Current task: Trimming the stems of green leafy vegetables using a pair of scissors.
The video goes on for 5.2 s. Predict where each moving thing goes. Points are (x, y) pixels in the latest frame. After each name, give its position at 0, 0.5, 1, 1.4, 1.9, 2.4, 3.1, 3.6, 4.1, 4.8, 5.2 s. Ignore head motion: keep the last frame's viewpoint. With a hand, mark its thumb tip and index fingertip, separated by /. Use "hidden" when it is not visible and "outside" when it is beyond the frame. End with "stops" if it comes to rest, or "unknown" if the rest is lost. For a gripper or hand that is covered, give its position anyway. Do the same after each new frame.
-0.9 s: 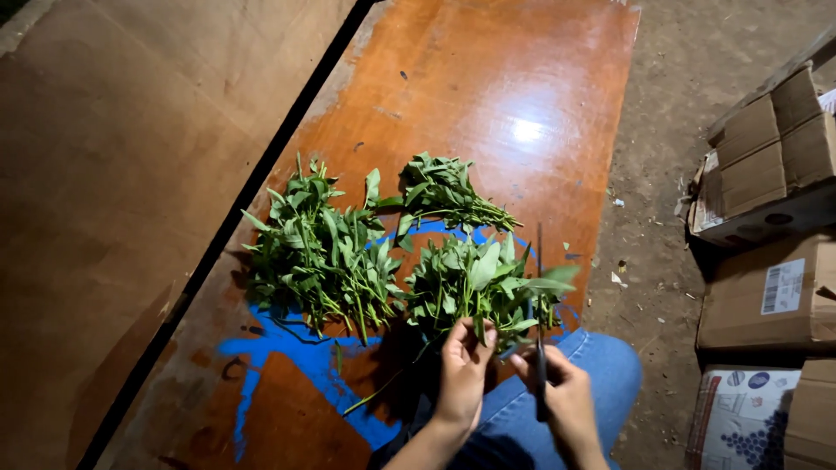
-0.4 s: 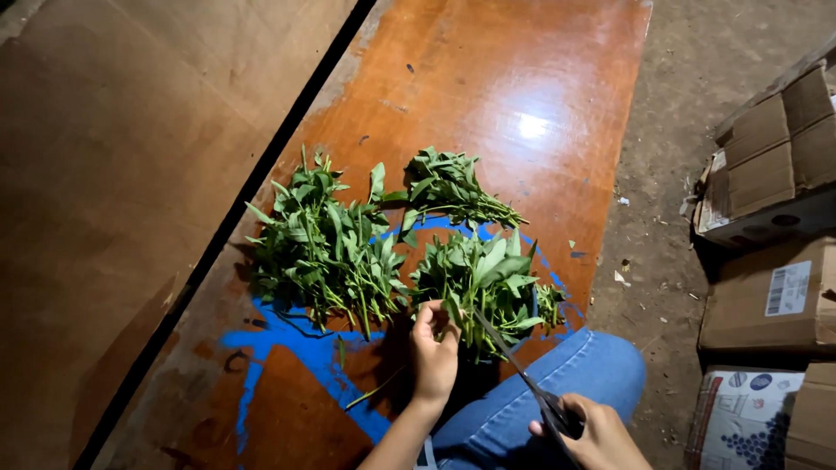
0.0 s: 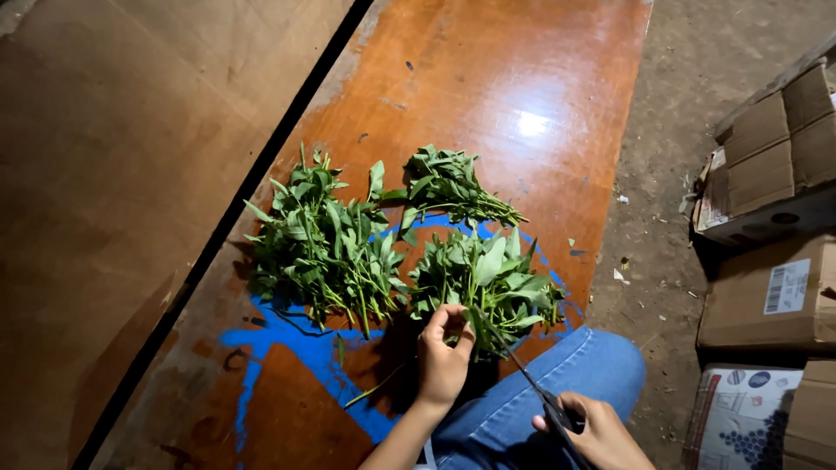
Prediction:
black-handled scissors: (541, 394) (538, 385) (537, 385) (548, 390) (548, 381) (540, 379) (538, 373) (539, 374) (537, 373) (538, 365) (492, 303)
small green leafy sprig: (474, 322) (476, 319) (472, 316) (435, 294) (482, 285) (477, 286) hidden hidden hidden hidden hidden
left hand: (471, 323)/(467, 314) (472, 316)/(468, 312) (467, 316)/(463, 314) (428, 302)/(433, 292) (483, 289)/(477, 279) (470, 305)/(468, 294) (469, 256)/(464, 257) (467, 234)/(460, 233) (475, 257)/(471, 256) (459, 258)/(457, 258) (452, 266)/(449, 264)
right hand: (538, 422)/(560, 424) (529, 401)/(545, 413) (527, 391)/(549, 411) (543, 407)/(557, 418) (549, 402)/(552, 410) (537, 397)/(540, 404) (532, 391)/(532, 397) (531, 392)/(534, 397) (529, 391)/(531, 395) (529, 384)/(529, 385) (473, 324)/(477, 319)

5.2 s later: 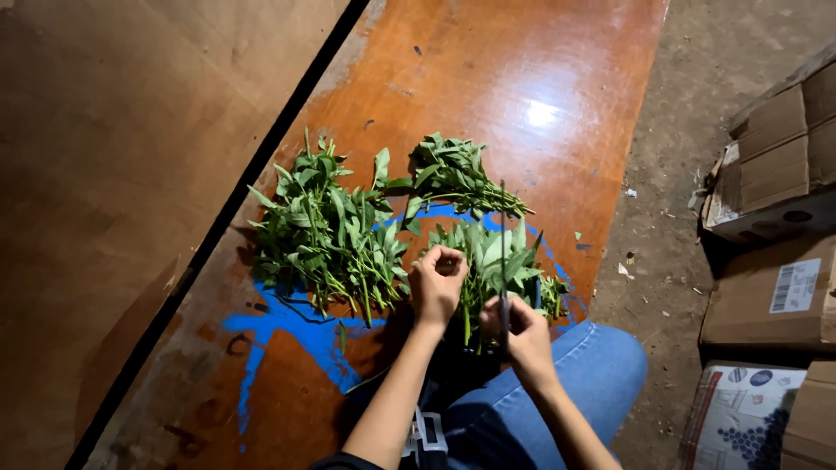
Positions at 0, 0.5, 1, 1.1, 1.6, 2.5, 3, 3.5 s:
black-handled scissors: (503, 298) (501, 269) (496, 270) (495, 270) (497, 269) (577, 277) (638, 347) (629, 339)
left hand: (463, 259)/(460, 257) (468, 277)/(451, 274) (470, 279)/(450, 277) (469, 278)/(448, 276) (466, 279)/(438, 279) (540, 291)/(539, 288) (584, 301)/(582, 305) (579, 305)/(563, 269)
right hand: (483, 318)/(487, 314) (479, 285)/(482, 270) (479, 286)/(479, 280) (478, 286)/(476, 282) (476, 287)/(479, 286) (560, 290)/(558, 285) (619, 345)/(612, 344) (608, 339)/(605, 342)

